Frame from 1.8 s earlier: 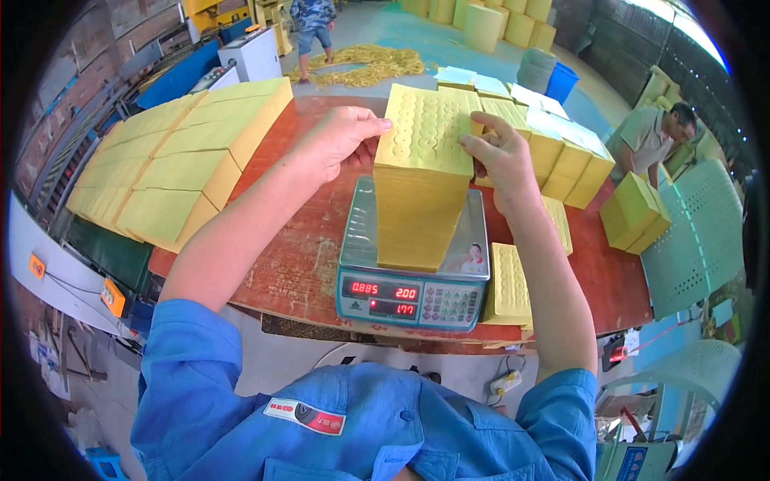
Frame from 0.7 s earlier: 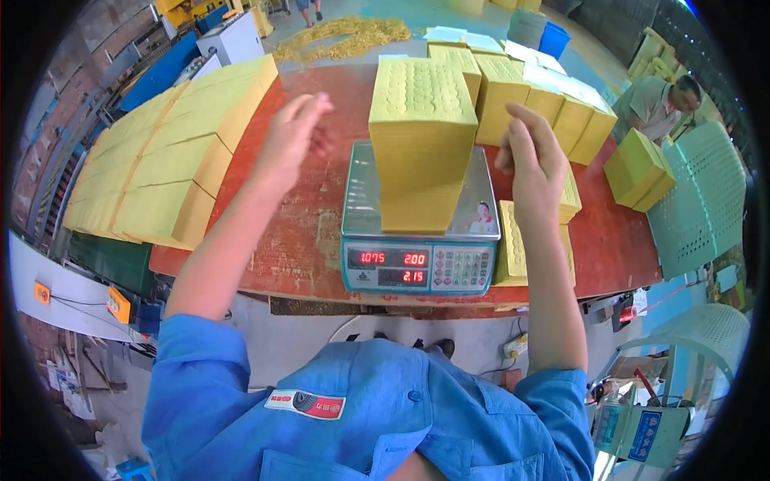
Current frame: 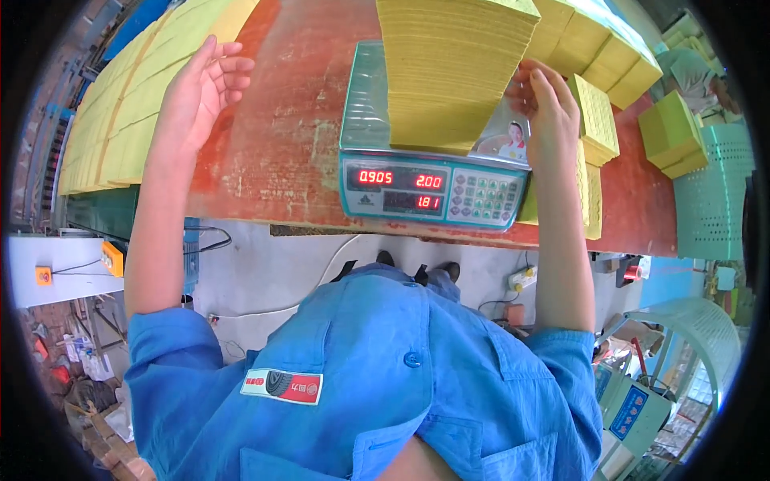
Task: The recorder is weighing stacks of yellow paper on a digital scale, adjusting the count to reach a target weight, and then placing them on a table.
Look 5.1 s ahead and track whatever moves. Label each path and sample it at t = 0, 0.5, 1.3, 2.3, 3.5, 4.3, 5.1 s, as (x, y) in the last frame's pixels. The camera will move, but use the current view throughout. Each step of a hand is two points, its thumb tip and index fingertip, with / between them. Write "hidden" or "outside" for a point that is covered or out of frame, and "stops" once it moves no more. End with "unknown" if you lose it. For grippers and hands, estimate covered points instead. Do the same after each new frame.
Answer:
tall yellow paper stack: (445, 70) (427, 70) (493, 79) (656, 130) (657, 123) stops
row of yellow paper stacks: (590, 48) (590, 48) (590, 48) (590, 48) (590, 48) (554, 31) (542, 17)
left hand: (212, 39)/(239, 47) outside/(433, 7) outside/(395, 15) (663, 112)/(646, 112) (547, 26)/(537, 30) (471, 24)/(455, 16) (496, 43)/(486, 49)
right hand: (536, 74)/(522, 62) (493, 52)/(463, 51) (520, 183)/(497, 168) (639, 172)/(646, 170) (632, 166)/(638, 164) (591, 84)/(612, 86) (586, 97)/(588, 88)

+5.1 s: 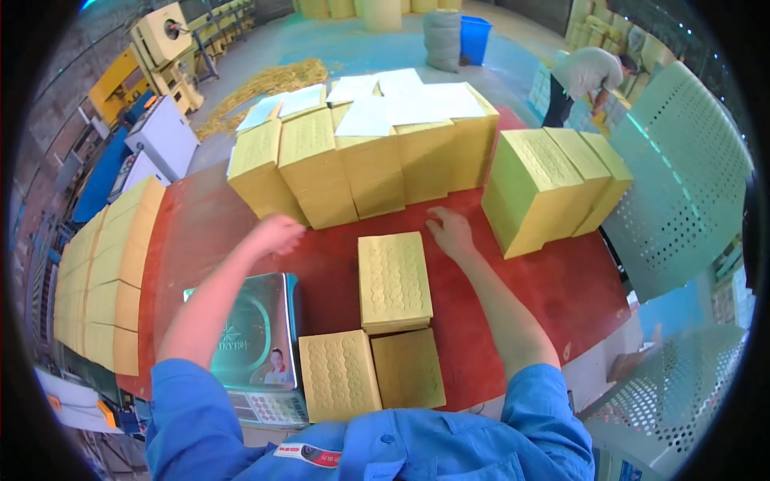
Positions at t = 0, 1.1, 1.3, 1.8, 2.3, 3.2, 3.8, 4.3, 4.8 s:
short yellow paper stack: (114, 349) (114, 349) (118, 356) (137, 373) (151, 410) (209, 329) stops
short yellow paper stack: (114, 304) (114, 304) (114, 304) (114, 304) (114, 304) (115, 312) (150, 351) (167, 407) (159, 410)
left hand: (299, 230)/(298, 236) (157, 302)/(158, 298) (123, 339)/(122, 338) (144, 377)/(127, 353) (130, 409)/(136, 391) (124, 325)/(117, 313) (146, 376)/(132, 348) (154, 415)/(164, 405) (145, 435)/(141, 416)
right hand: (426, 223)/(430, 209) (325, 372)/(313, 367) (238, 435)/(230, 431) (191, 438)/(194, 437) (175, 445)/(167, 415) (135, 363)/(111, 337) (141, 338)/(142, 328) (161, 406)/(166, 391) (166, 418)/(173, 394)

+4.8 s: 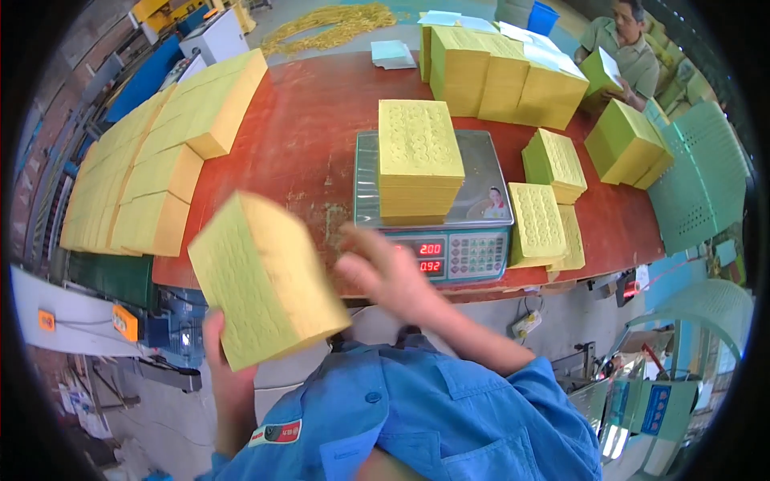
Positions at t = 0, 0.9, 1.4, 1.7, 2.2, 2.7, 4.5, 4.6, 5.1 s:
short yellow paper stack: (417, 162) (417, 162) (419, 199) (415, 188) stops
short yellow paper stack: (265, 280) (411, 111) (426, 117) (423, 131) stops
left hand: (237, 320)/(232, 290) (377, 72)/(379, 89) (368, 110)/(400, 111) (302, 133)/(319, 134) (276, 153)/(299, 153) (298, 114)/(324, 105) (562, 191)/(561, 146) (540, 181)/(535, 129) (393, 172)/(352, 121)
right hand: (339, 263)/(343, 233) (458, 101)/(441, 115) (461, 126)/(446, 125) (510, 130)/(493, 118) (527, 163)/(505, 153) (531, 170)/(509, 159) (585, 161)/(581, 147) (577, 160)/(572, 146) (572, 150)/(580, 129)

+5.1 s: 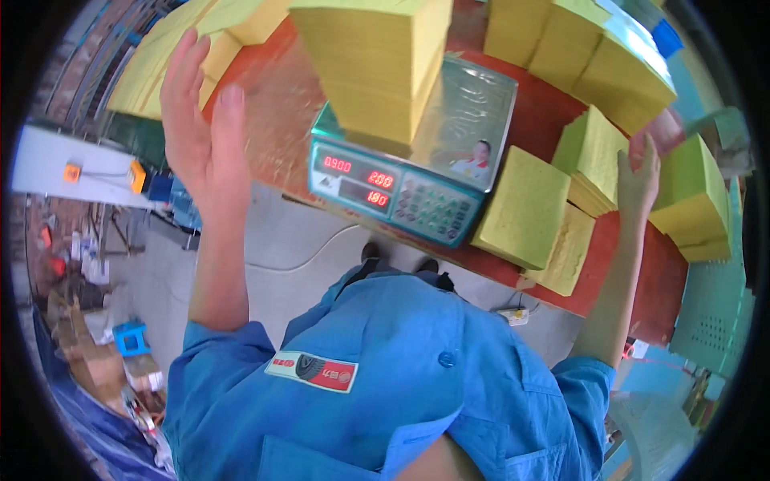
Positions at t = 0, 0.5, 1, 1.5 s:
short yellow paper stack: (380, 114) (380, 114) (399, 132) (454, 168)
short yellow paper stack: (371, 43) (361, 29) (368, 53) (415, 73)
left hand: (234, 86)/(206, 41) outside (315, 19)/(349, 41) (354, 27)/(391, 45)
right hand: (621, 155)/(641, 136) (438, 66)/(444, 60) (405, 174)/(419, 155) (446, 217)/(447, 193)

